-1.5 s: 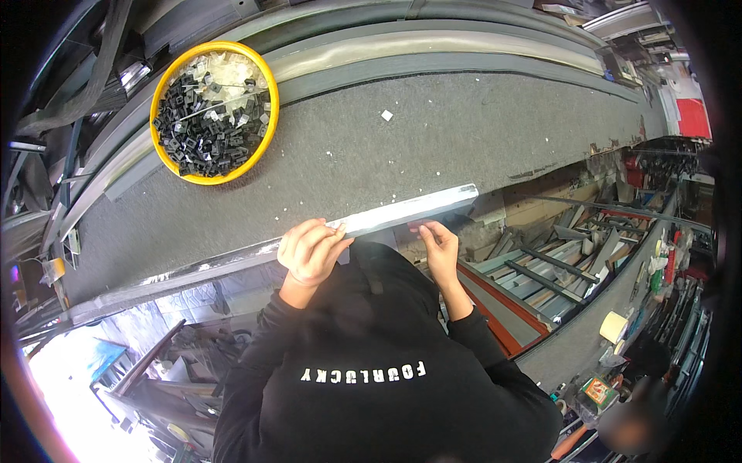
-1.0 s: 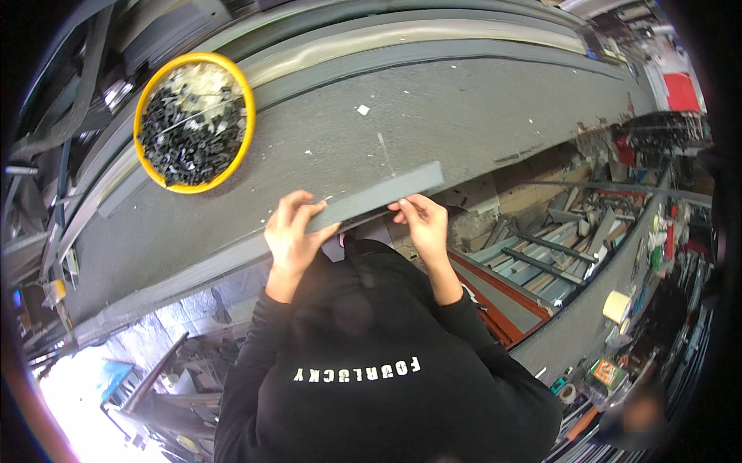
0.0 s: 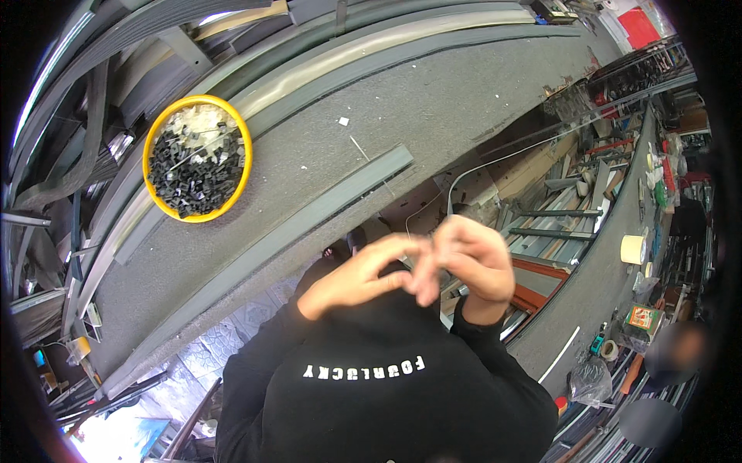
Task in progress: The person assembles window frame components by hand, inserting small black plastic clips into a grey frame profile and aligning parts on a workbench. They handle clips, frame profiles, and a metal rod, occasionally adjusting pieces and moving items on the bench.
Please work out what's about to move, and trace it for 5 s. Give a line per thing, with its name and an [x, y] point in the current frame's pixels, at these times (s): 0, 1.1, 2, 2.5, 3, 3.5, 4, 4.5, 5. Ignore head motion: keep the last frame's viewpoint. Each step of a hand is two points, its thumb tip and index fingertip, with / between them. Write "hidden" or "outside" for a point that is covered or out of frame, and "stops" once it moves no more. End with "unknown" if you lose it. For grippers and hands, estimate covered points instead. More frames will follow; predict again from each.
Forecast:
thin grey cord: [450, 208] [307, 278] [334, 247] [302, 237] [316, 225] [315, 223] [321, 231] [320, 250] [328, 251]
small black plastic clip: hidden hidden [209, 168] [291, 217] [184, 154] hidden hidden hidden hidden
small black plastic clip: hidden hidden hidden hidden hidden [291, 201] [321, 228] [312, 240] [323, 240]
left hand: [411, 277]/[423, 254] [294, 277]/[296, 280] [218, 171]/[212, 168] [275, 220]/[286, 205] [182, 159]/[175, 150] [287, 212]/[285, 195] [312, 235]/[322, 219] [295, 242]/[318, 230] [309, 242]/[327, 231]
right hand: [451, 255]/[441, 246] [310, 282]/[305, 272] [337, 251]/[335, 246] [309, 237]/[303, 235] [322, 222]/[317, 230] [321, 231]/[317, 225] [327, 233]/[319, 235] [323, 260]/[329, 263] [329, 258]/[334, 259]

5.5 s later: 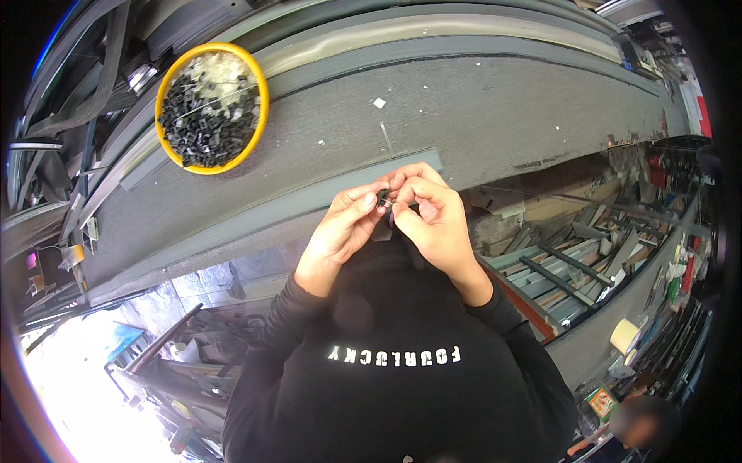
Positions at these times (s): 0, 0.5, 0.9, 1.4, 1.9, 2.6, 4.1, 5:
thin grey cord: [391, 206] [430, 193] [421, 197] [421, 194] [420, 193] [407, 194] [410, 209] [389, 212]
small black plastic clip: [383, 196] [417, 191] [410, 190] [409, 190] [414, 190] [399, 196] [401, 207] hidden
left hand: [366, 194]/[387, 184] [401, 195]/[414, 177] [397, 196]/[405, 178] [395, 197]/[402, 177] [401, 198]/[406, 179] [402, 198]/[398, 195] [404, 216]/[401, 203] [290, 218]/[269, 195]
right hand: [393, 210]/[400, 214] [434, 198]/[438, 201] [426, 205]/[432, 203] [424, 200]/[431, 202] [423, 198]/[425, 200] [415, 196]/[414, 195] [418, 210]/[420, 206] [408, 205]/[409, 203]

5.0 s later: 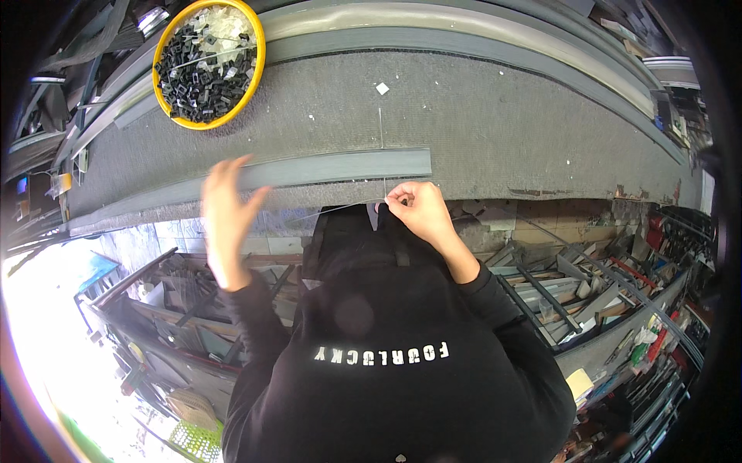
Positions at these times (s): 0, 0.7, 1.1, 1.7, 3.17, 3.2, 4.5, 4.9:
long grey frame profile: [253, 176] [235, 186] stops
thin grey cord: [369, 203] [372, 142] [410, 57] [701, 174] [439, 122] [439, 122] [348, 88] [345, 92]
small clear plastic clip: hidden hidden hidden hidden [207, 33] [208, 34] [342, 89] [339, 92]
left hand: [265, 188]/[248, 160] [352, 188]/[357, 162] [383, 163]/[384, 106] [294, 123]/[279, 106] [209, 35]/[199, 35] [209, 36]/[199, 37] [315, 87]/[344, 72] [319, 93]/[344, 77]
right hand: [389, 200]/[391, 198] [375, 129]/[376, 139] outside [712, 237]/[712, 202] [447, 115]/[449, 117] [447, 114]/[449, 116] [356, 98]/[361, 94] [356, 101]/[361, 96]

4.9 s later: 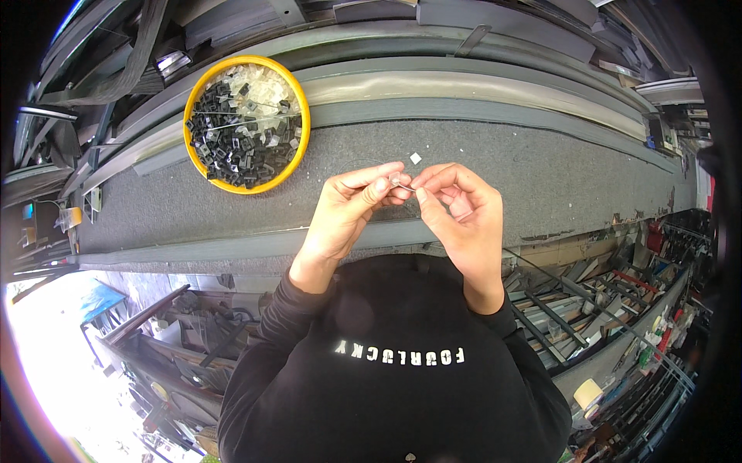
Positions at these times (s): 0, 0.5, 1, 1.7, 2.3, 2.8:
thin grey cord: [408, 189] [402, 186] [403, 181] [405, 180] [391, 193] [408, 208]
left hand: [379, 182]/[397, 164] [381, 177]/[396, 164] [390, 180]/[394, 170] [390, 180]/[389, 174] [385, 174]/[382, 175] [408, 208]/[409, 197]
right hand: [418, 197]/[422, 195] [404, 197]/[411, 187] [409, 192]/[412, 178] [412, 181]/[407, 163] [399, 202]/[394, 198] [408, 207]/[409, 205]

